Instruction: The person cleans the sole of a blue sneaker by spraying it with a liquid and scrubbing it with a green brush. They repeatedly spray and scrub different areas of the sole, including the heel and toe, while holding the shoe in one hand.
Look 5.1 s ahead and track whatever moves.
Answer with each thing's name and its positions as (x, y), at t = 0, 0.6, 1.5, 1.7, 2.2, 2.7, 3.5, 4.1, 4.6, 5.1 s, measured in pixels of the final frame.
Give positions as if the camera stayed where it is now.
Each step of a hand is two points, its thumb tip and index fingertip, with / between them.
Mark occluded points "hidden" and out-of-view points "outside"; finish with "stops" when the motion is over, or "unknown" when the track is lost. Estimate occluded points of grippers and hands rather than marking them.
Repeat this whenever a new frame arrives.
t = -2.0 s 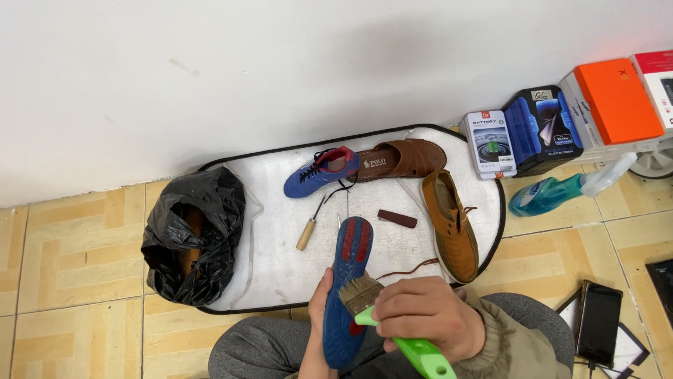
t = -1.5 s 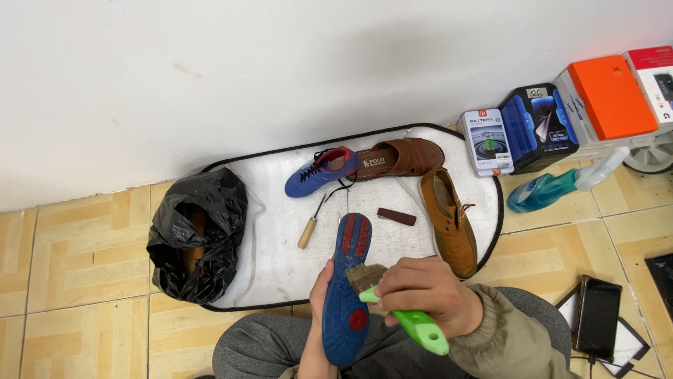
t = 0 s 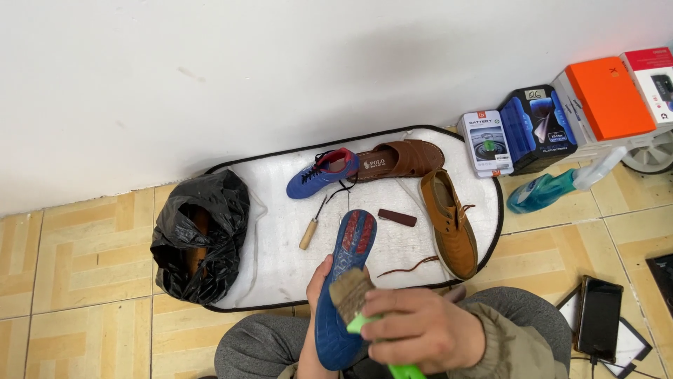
blue sneaker with blue and red sole: (341, 286) (346, 290) (339, 292) (338, 292) (335, 295) (333, 295) (346, 293) (361, 297) (359, 295) (354, 286)
green-handled brush: (383, 339) (400, 287) (417, 300) (412, 326) (420, 275) (410, 326) (410, 312) (458, 232) (427, 266) (406, 348)
left hand: (334, 240)/(368, 231) (331, 260)/(365, 252) (324, 261)/(357, 255) (323, 263)/(356, 259) (321, 267)/(355, 257) (319, 263)/(352, 253) (327, 274)/(353, 266) (349, 265)/(377, 270) (347, 263)/(373, 279) (336, 254)/(366, 251)
right hand: (374, 357)/(374, 352) (383, 295)/(383, 291) (399, 307)/(397, 301) (397, 337)/(404, 333) (404, 278)/(400, 269) (393, 337)/(393, 330) (397, 328)/(390, 317) (437, 238)/(448, 221) (411, 277)/(412, 264) (385, 364)/(385, 337)

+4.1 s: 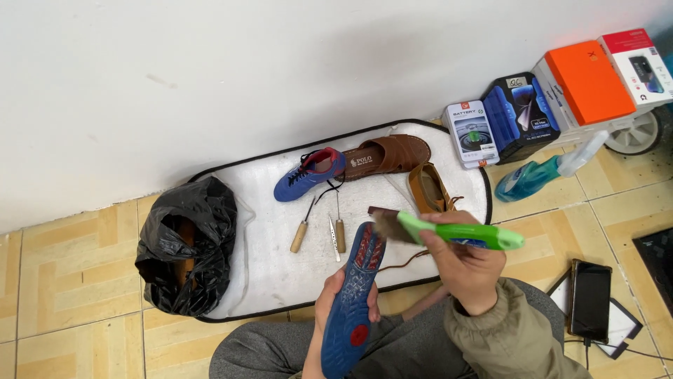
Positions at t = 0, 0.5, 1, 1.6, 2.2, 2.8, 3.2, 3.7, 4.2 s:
blue sneaker with blue and red sole: (352, 301) (350, 300) (345, 290) (347, 288) (343, 289) (343, 298) (344, 303) (332, 295) (327, 301)
green-handled brush: (444, 231) (414, 268) (397, 354) (394, 313) (394, 353) (395, 301) (396, 304) (379, 358) (399, 335)
left hand: (338, 270)/(368, 272) (336, 267)/(364, 282) (325, 259)/(356, 254) (326, 257)/(356, 249) (322, 255)/(354, 243) (328, 269)/(349, 265) (330, 269)/(350, 272) (320, 269)/(348, 267) (318, 264)/(346, 274)
right hand: (423, 237)/(433, 220) (398, 280)/(398, 267) (376, 372)/(375, 343) (373, 321)/(375, 308) (398, 375)/(394, 363) (382, 314)/(384, 305) (375, 316)/(379, 310) (372, 377)/(376, 371) (392, 359)/(388, 348)

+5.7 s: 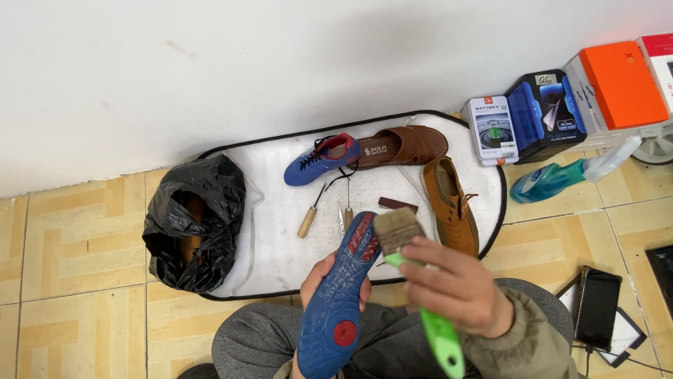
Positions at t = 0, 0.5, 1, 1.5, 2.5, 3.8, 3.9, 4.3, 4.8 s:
blue sneaker with blue and red sole: (336, 297) (344, 294) (342, 294) (348, 296) (355, 279) (343, 254) (342, 253) (349, 230) (347, 225)
green-handled brush: (423, 291) (404, 314) (421, 287) (414, 306) (431, 254) (409, 317) (433, 257) (414, 217) (397, 213)
left hand: (327, 258)/(358, 259) (333, 254)/(366, 261) (337, 257)/(369, 264) (349, 255)/(368, 274) (341, 255)/(355, 247) (324, 225)/(352, 213) (325, 224)/(351, 209) (325, 217)/(351, 195) (321, 205)/(350, 191)
right hand: (399, 302)/(399, 289) (388, 328)/(388, 319) (398, 298)/(399, 284) (397, 314)/(398, 306) (415, 262)/(420, 246) (389, 332)/(389, 313) (418, 262)/(423, 250) (407, 204)/(414, 210) (388, 205)/(394, 204)

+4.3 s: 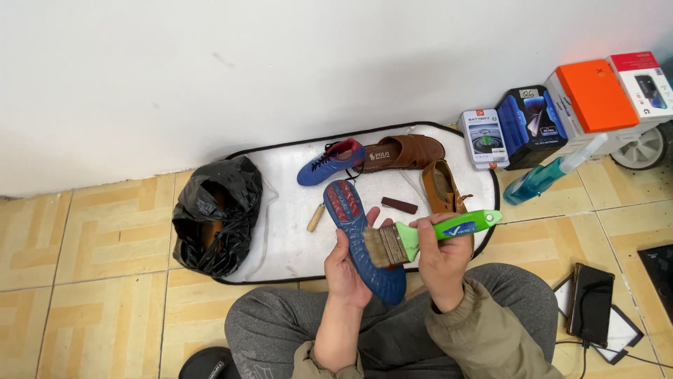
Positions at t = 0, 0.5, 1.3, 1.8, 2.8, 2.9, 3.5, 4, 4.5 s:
blue sneaker with blue and red sole: (360, 242) (357, 237) (363, 246) (362, 258) (360, 268) (360, 267) (359, 269) (350, 271) (354, 277)
green-handled brush: (429, 233) (410, 228) (426, 196) (447, 204) (409, 291) (428, 244) (422, 264) (383, 331) (409, 264)
left hand: (335, 229)/(362, 206) (331, 216)/(361, 202) (339, 216)/(368, 208) (350, 234)/(381, 215) (347, 234)/(378, 225) (349, 239)/(384, 221) (349, 236)/(382, 221) (339, 235)/(365, 216) (349, 240)/(369, 222)
right hand: (422, 219)/(429, 225) (401, 219)/(408, 218) (407, 190)/(415, 184) (425, 206)/(442, 193) (396, 311)/(392, 295) (416, 255)/(420, 237) (407, 276)/(408, 262) (361, 349)/(371, 328) (388, 261)/(394, 257)

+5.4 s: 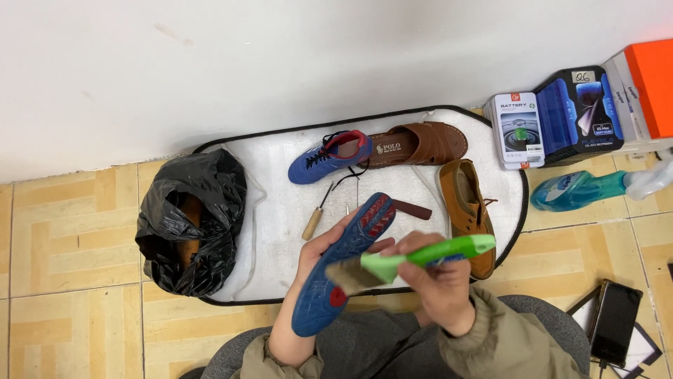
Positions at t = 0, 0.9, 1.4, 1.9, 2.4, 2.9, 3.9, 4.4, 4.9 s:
blue sneaker with blue and red sole: (336, 263) (342, 257) (345, 260) (345, 259) (349, 260) (353, 263) (352, 262) (352, 261) (340, 255)
green-handled brush: (410, 260) (410, 257) (430, 235) (451, 226) (443, 231) (450, 242) (453, 231) (445, 239) (409, 296)
left hand: (338, 232)/(367, 206) (336, 231)/(359, 199) (341, 235)/(366, 204) (339, 234)/(368, 206) (330, 221)/(372, 206) (331, 224)/(376, 208) (339, 231)/(377, 209) (337, 230)/(373, 208) (318, 222)/(366, 206)
right hand: (401, 271)/(401, 251) (386, 255)/(394, 243) (410, 237)/(418, 225) (430, 227)/(443, 219) (421, 232)/(434, 223) (428, 243)/(445, 232) (432, 231)/(449, 221) (424, 242)/(439, 228) (395, 317)/(387, 300)

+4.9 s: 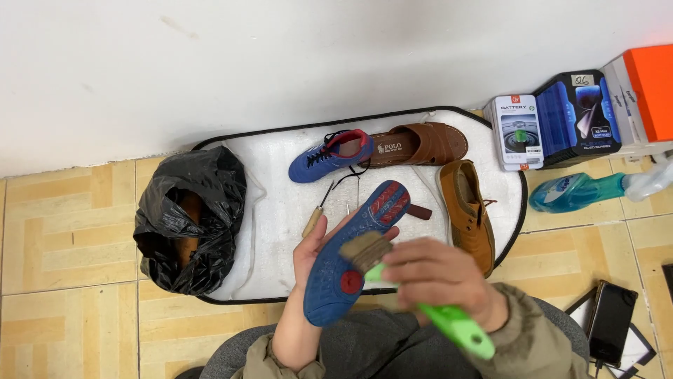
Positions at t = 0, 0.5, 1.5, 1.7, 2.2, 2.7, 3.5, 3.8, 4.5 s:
blue sneaker with blue and red sole: (345, 253) (345, 254) (343, 257) (341, 260) (337, 259) (337, 256) (338, 256) (335, 263) (333, 261)
green-handled brush: (416, 295) (424, 287) (428, 263) (446, 254) (402, 308) (405, 309) (412, 306) (441, 240) (423, 290)
left hand: (323, 219)/(372, 204) (328, 232)/(365, 213) (329, 231)/(368, 212) (329, 231)/(369, 209) (325, 229)/(368, 208) (324, 228)/(369, 206) (322, 225)/(362, 201) (321, 230)/(366, 210) (320, 231)/(363, 211)
right hand: (403, 316)/(394, 299) (412, 318)/(405, 293) (413, 275)/(412, 269) (434, 271)/(425, 260) (393, 330)/(390, 321) (392, 324)/(387, 320) (407, 325)/(394, 317) (428, 255)/(424, 245) (405, 314)/(403, 293)

